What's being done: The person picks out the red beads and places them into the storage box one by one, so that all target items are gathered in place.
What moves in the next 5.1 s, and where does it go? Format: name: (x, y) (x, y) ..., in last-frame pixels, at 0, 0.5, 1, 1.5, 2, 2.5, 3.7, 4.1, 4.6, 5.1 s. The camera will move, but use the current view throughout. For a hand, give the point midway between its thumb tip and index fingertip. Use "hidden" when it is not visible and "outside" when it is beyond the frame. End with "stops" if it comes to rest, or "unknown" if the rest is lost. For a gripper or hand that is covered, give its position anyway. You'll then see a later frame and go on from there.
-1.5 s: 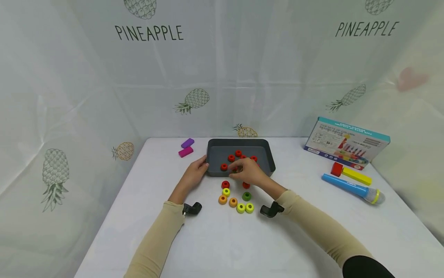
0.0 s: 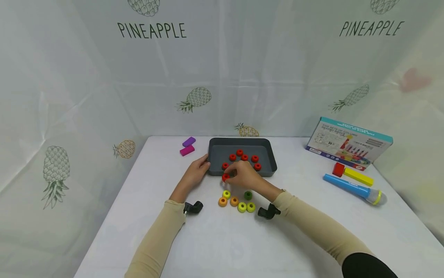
red bead: (225, 178) (225, 162) (222, 158) stops
right hand: (225, 180) (225, 163) (222, 159) (220, 158) (220, 158) (234, 156) (249, 181) (251, 187) (249, 186) (249, 183)

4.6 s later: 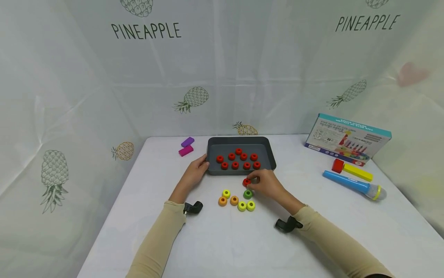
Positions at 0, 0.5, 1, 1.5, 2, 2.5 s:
red bead: (247, 182) (247, 179) (247, 167) (249, 155) (249, 151) (249, 151)
right hand: (248, 185) (249, 182) (251, 168) (251, 155) (251, 151) (251, 151)

